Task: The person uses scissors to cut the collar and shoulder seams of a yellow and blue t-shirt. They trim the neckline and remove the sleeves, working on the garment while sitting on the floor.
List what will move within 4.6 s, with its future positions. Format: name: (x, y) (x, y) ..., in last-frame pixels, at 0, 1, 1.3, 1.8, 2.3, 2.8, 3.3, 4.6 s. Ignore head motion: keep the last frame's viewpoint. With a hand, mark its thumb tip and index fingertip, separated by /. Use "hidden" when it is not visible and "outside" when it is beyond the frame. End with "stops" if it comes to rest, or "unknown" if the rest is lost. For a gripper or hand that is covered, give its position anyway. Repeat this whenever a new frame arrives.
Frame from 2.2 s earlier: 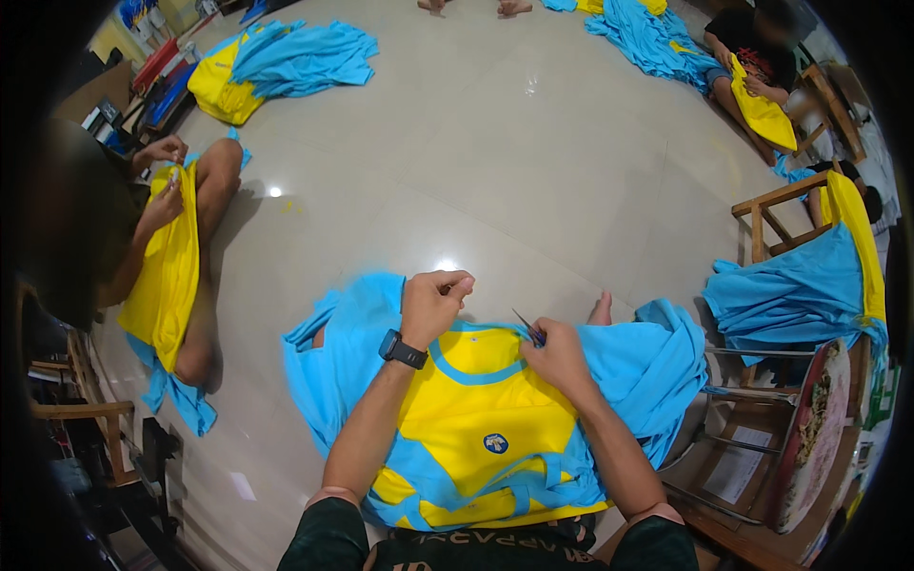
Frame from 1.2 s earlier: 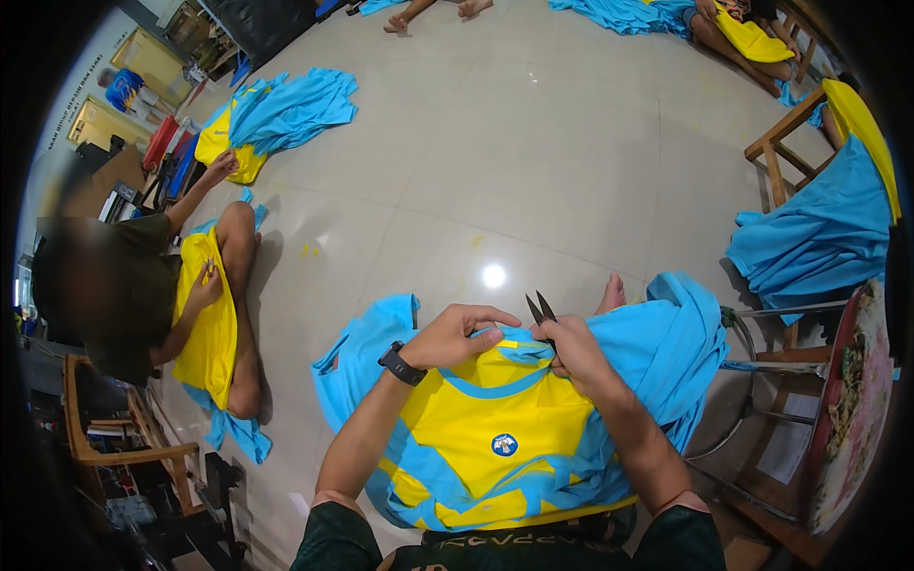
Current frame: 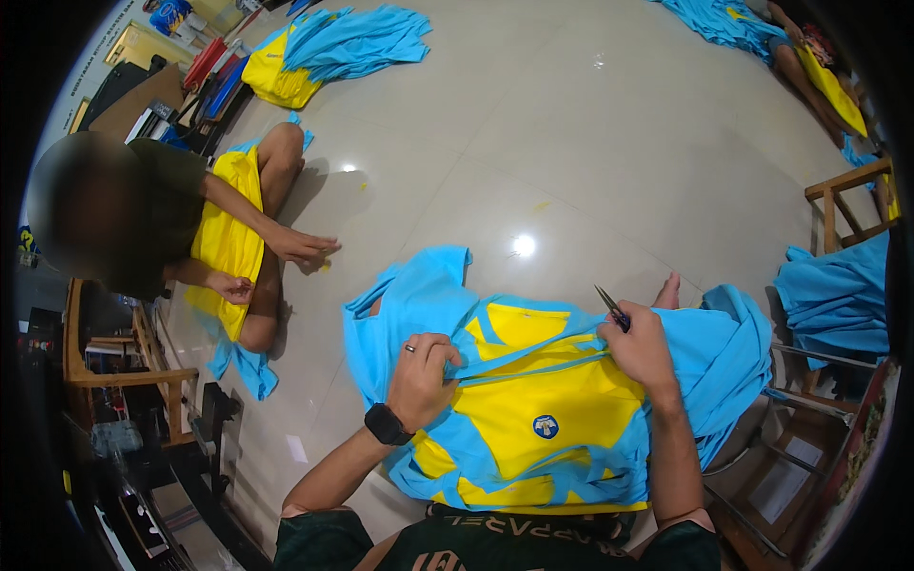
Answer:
small thread-snip scissors: (614, 310) (599, 312) (599, 314) (632, 302) (644, 325) (634, 474) (653, 410) hidden
yellow and blue t-shirt with round logo: (540, 410) (536, 412) (536, 412) (537, 408) (539, 414) (521, 479) (522, 435) hidden
yellow and blue t-shirt with orange lettering: (521, 323) (521, 323) (521, 323) (521, 323) (521, 323) (521, 323) (521, 323) (535, 392)
left hand: (450, 375)/(455, 361) (457, 390)/(465, 340) (457, 398)/(466, 335) (452, 339)/(455, 300) (426, 283)/(486, 316) (445, 480)/(452, 469) (403, 377)/(378, 331) (634, 495)/(654, 484)
right hand: (608, 326)/(611, 326) (589, 324)/(601, 325) (588, 325)/(603, 326) (619, 310)/(633, 306) (632, 355)/(643, 335) (636, 491)/(641, 472) (647, 426)/(654, 409) (735, 315)/(750, 290)

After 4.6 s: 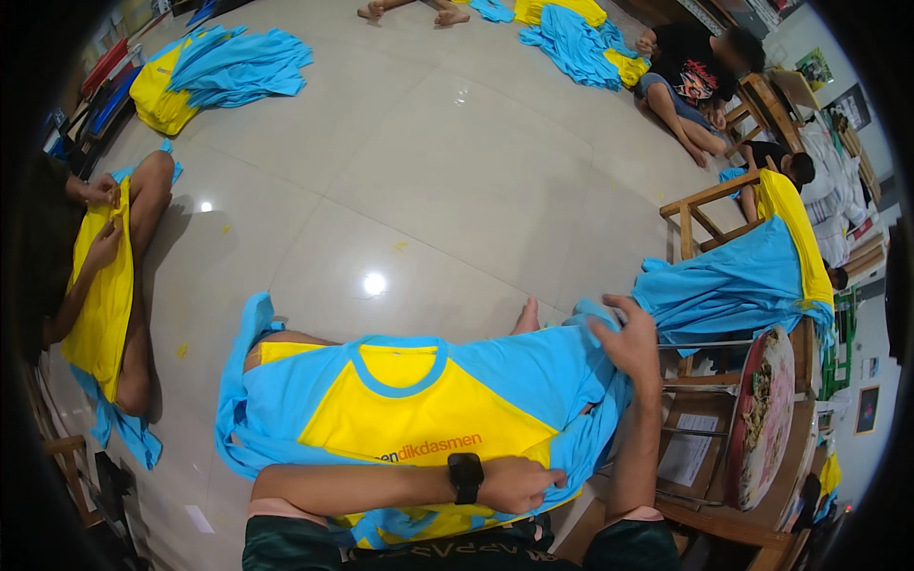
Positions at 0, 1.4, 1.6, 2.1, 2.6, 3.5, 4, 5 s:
small thread-snip scissors: hidden (476, 332) (480, 327) (479, 328) (479, 329) (475, 350) (470, 350) (458, 337)
left hand: (543, 497)/(558, 483) (435, 327)/(437, 325) (428, 325)/(428, 315) (454, 354)/(446, 347) (437, 346)/(440, 350) (435, 345)/(432, 349) (429, 329)/(423, 328) (434, 326)/(430, 327)
right hand: (598, 327)/(610, 304) (469, 346)/(469, 333) (466, 352)/(464, 344) (459, 349)/(458, 345) (463, 341)/(467, 337) (467, 360)/(467, 344) (462, 360)/(467, 352) (445, 349)/(459, 331)

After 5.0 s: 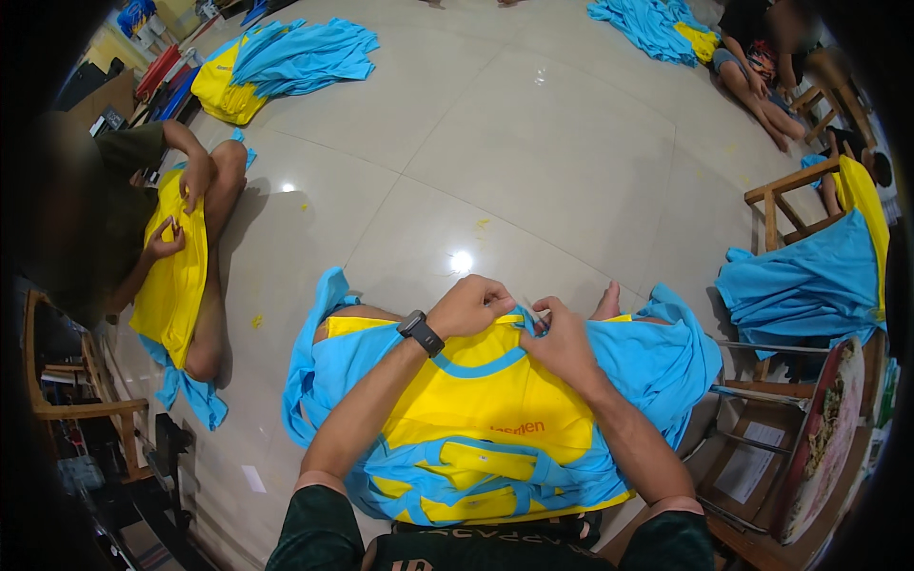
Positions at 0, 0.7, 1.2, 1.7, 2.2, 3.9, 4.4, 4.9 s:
small thread-snip scissors: (534, 318) (566, 302) (567, 305) (557, 315) (560, 314) (554, 323) (532, 326) (541, 332)
left hand: (510, 306)/(507, 306) (509, 314)/(511, 299) (523, 328)/(523, 322) (517, 320)/(517, 323) (513, 321)/(517, 324) (509, 303)/(508, 308) stops
right hand: (520, 329)/(536, 312) (550, 325)/(537, 322) (547, 326)/(539, 312) (527, 343)/(534, 325) (536, 337)/(537, 330) (538, 328)/(552, 321) (530, 332)/(540, 332) (535, 340)/(545, 333)

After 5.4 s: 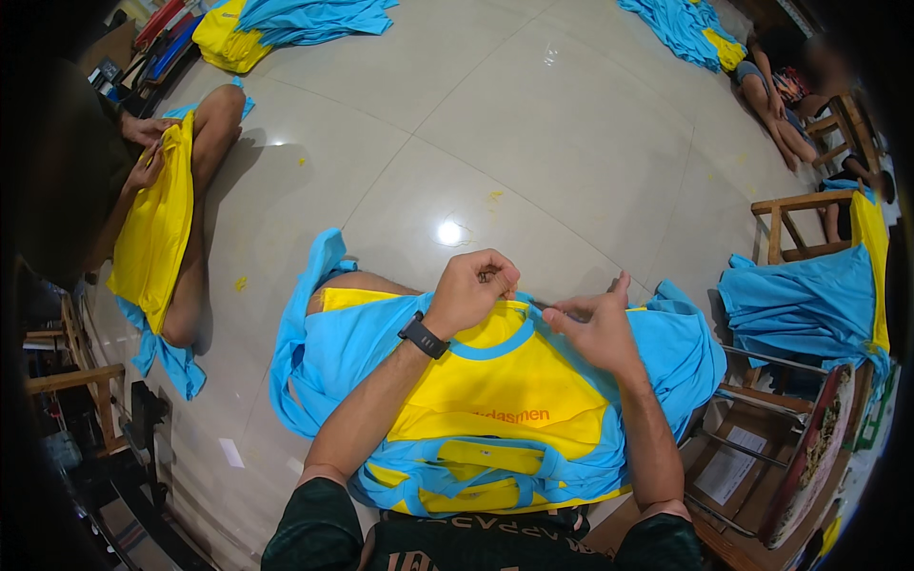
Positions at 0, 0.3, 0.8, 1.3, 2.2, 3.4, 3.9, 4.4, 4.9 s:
small thread-snip scissors: (550, 307) (567, 278) (579, 264) (568, 270) (559, 299) (573, 302) (570, 297) (570, 296) (562, 289)
left hand: (517, 274)/(513, 279) (512, 245)/(505, 249) (499, 234)/(495, 219) (489, 232)/(492, 224) (530, 290)/(526, 288) (529, 288)/(530, 292) (509, 283)/(520, 287) (508, 300)/(508, 296) (511, 287)/(509, 291)
right hand: (548, 314)/(554, 310) (566, 285)/(569, 286) (577, 273)/(577, 272) (566, 276)/(567, 275) (535, 314)/(552, 307) (561, 332)/(554, 326) (549, 306)/(551, 320) (549, 305)/(551, 318) (551, 302)/(555, 293)

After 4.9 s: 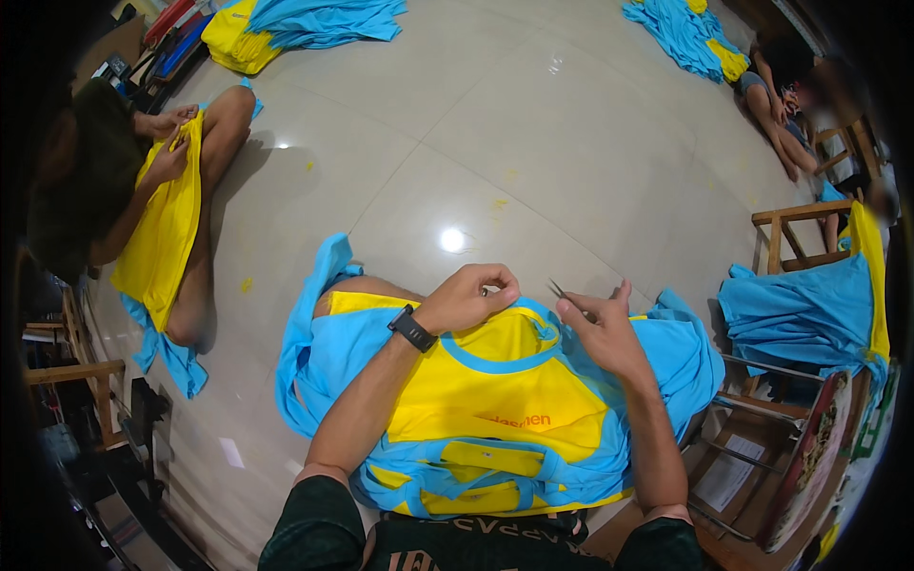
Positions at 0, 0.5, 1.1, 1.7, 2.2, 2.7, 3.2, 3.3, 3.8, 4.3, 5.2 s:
small thread-snip scissors: (566, 297) (547, 318) (543, 306) (551, 291) (548, 291) (547, 292) (546, 291) (543, 292) (541, 297) (539, 317) (560, 290)
left hand: (516, 294)/(514, 297) (517, 295)/(515, 296) (493, 241)/(495, 235) (498, 322)/(505, 306) (497, 317)/(499, 312) (491, 303)/(489, 300) (491, 324)/(498, 315) (492, 322)/(496, 315) (488, 300)/(486, 300) (489, 293)/(487, 293) (487, 288)/(485, 288)
right hand: (554, 309)/(558, 301) (535, 329)/(544, 325) (525, 321)/(525, 303) (543, 312)/(539, 304) (539, 314)/(536, 307) (540, 313)/(536, 309) (539, 314)/(534, 308) (536, 314)/(534, 309) (533, 313)/(530, 313) (525, 325)/(537, 312) (536, 298)/(555, 285)

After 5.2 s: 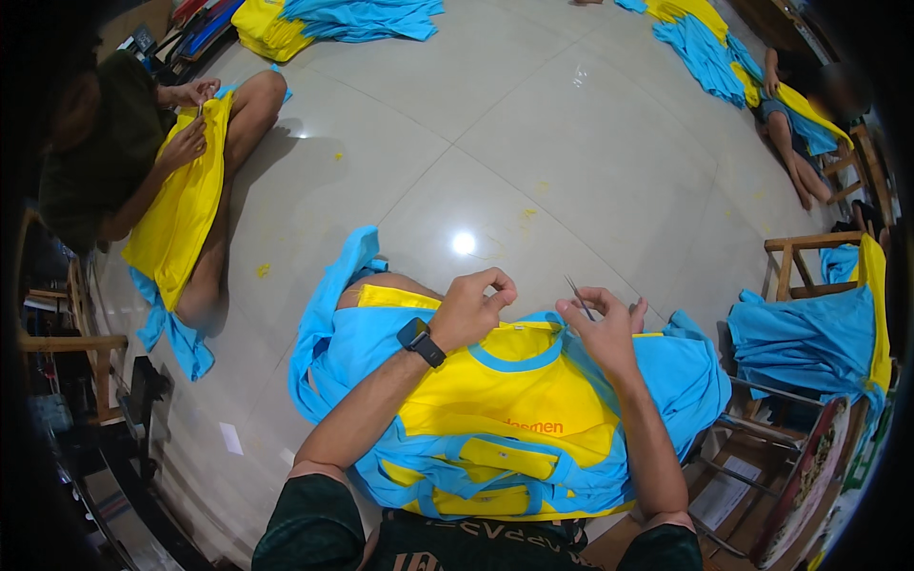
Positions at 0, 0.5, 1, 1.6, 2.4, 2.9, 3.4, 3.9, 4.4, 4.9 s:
small thread-snip scissors: (581, 301) (559, 311) (560, 310) (561, 304) (559, 304) (556, 305) (558, 330) (540, 332) (537, 331) (548, 333)
left hand: (512, 294)/(510, 294) (534, 229)/(525, 230) (515, 247)/(514, 233) (521, 328)/(524, 318) (521, 328)/(525, 322) (517, 316)/(519, 312) (511, 311)/(509, 314) (517, 309)/(509, 315) (515, 308)/(507, 314) (508, 294)/(502, 301)
right hand: (559, 308)/(576, 296) (545, 325)/(547, 320) (546, 320)/(544, 320) (548, 317)/(552, 319) (547, 318)/(553, 319) (546, 317)/(546, 319) (545, 334)/(552, 323) (531, 339)/(535, 328) (527, 336)/(533, 327) (539, 339)/(546, 335)

